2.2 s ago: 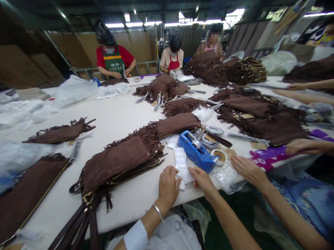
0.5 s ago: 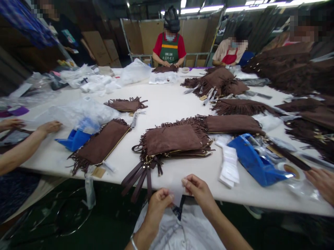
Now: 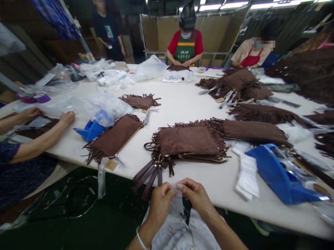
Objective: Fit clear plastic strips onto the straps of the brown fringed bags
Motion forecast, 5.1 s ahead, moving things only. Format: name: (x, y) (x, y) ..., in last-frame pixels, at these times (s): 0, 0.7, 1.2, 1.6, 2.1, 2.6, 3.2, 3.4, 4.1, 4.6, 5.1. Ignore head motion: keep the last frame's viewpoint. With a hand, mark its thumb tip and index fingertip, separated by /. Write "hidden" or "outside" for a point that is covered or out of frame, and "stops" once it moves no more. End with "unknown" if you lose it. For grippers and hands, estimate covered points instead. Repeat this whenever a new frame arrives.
short clear plastic sleeve: (176, 198) (159, 188) (155, 179) (155, 181) (156, 180) (158, 181) (164, 173) (165, 172) (166, 168) stops
left hand: (176, 189)/(173, 196) (160, 178)/(161, 186) (153, 179)/(154, 183) (154, 181)/(153, 187) (154, 182)/(153, 188) (159, 181)/(156, 186) (164, 167)/(168, 171) (163, 166)/(168, 169) (164, 162)/(166, 161) (164, 159)/(165, 158) (166, 159)/(169, 158)
right hand: (179, 185)/(179, 189) (170, 163)/(172, 159) (165, 160)/(167, 164) (162, 160)/(164, 162) (163, 160)/(162, 160) (163, 160)/(163, 161) (167, 157)/(167, 163) (170, 152)/(170, 162) (168, 154)/(169, 163) (171, 161)/(171, 164) (172, 157)/(170, 161)

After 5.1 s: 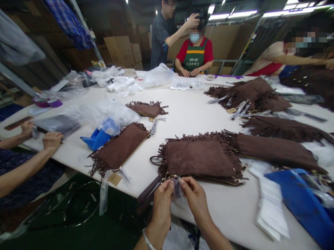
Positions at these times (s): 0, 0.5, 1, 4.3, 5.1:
right hand: (182, 180)/(180, 183) (180, 187)/(175, 184) (180, 180)/(178, 183) (261, 210)/(238, 186) (182, 178)/(178, 182)

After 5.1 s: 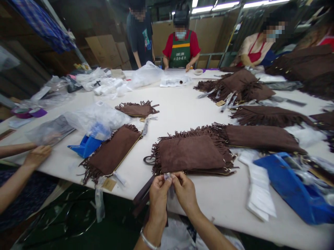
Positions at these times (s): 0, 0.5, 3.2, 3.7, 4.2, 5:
short clear plastic sleeve: (170, 185) (170, 187) hidden (176, 190) (170, 197) (168, 190)
right hand: (174, 175)/(171, 179) (173, 176)/(171, 179) outside outside (234, 202)/(230, 198) (174, 181)/(168, 182)

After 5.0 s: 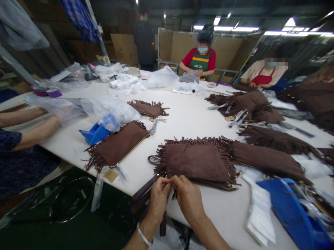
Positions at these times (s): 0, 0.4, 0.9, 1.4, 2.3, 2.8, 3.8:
short clear plastic sleeve: (171, 192) (170, 195) (172, 195) (174, 197) (175, 197) (175, 197) (176, 201)
left hand: (172, 183)/(171, 183) (173, 183)/(172, 184) (174, 183)/(174, 183) (176, 184)/(175, 183) (172, 184)/(174, 185) (172, 183)/(173, 185) (178, 188)/(178, 186)
right hand: (179, 184)/(172, 185) (181, 184)/(174, 183) (181, 185)/(176, 178) (180, 183)/(179, 184) (176, 187)/(174, 186) (176, 186)/(174, 186) (178, 188)/(180, 186)

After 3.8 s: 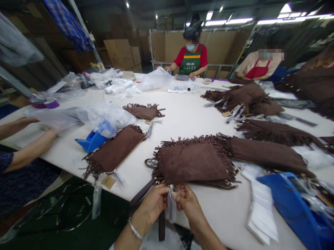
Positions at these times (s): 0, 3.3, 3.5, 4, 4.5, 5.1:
short clear plastic sleeve: (172, 204) (176, 196) stops
long clear plastic sleeve: hidden (260, 187) (242, 201) (202, 224) outside outside
left hand: (172, 191)/(173, 189) (217, 228)/(210, 223) (233, 218)/(223, 210) (195, 231)/(196, 240) (125, 243)/outside outside/(149, 240)
right hand: (173, 191)/(176, 189) (264, 184)/(264, 192) (251, 197)/(254, 209) (209, 246)/(197, 200) outside outside

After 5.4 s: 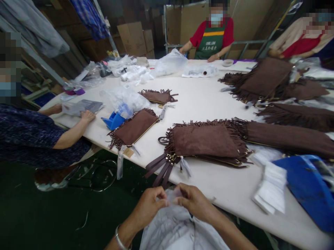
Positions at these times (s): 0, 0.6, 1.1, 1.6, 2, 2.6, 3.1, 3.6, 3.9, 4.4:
long clear plastic sleeve: (172, 197) (162, 190) (171, 170) (174, 170) (166, 180) (139, 211) (140, 210) (143, 207) (144, 203) (141, 199)
left hand: (169, 202)/(167, 203) (163, 194)/(159, 196) (171, 171)/(171, 173) (177, 171)/(174, 171) (167, 181)/(166, 182) (146, 199)/(147, 201) (149, 200)/(148, 200) (151, 200)/(149, 201) stops
right hand: (178, 200)/(177, 200) (167, 181)/(165, 181) (179, 167)/(184, 156) (179, 164)/(182, 155) (178, 170)/(177, 166) (159, 173)/(165, 180) (161, 174)/(163, 175) (159, 175)/(161, 177) (158, 176)/(164, 179) (158, 174)/(164, 179)

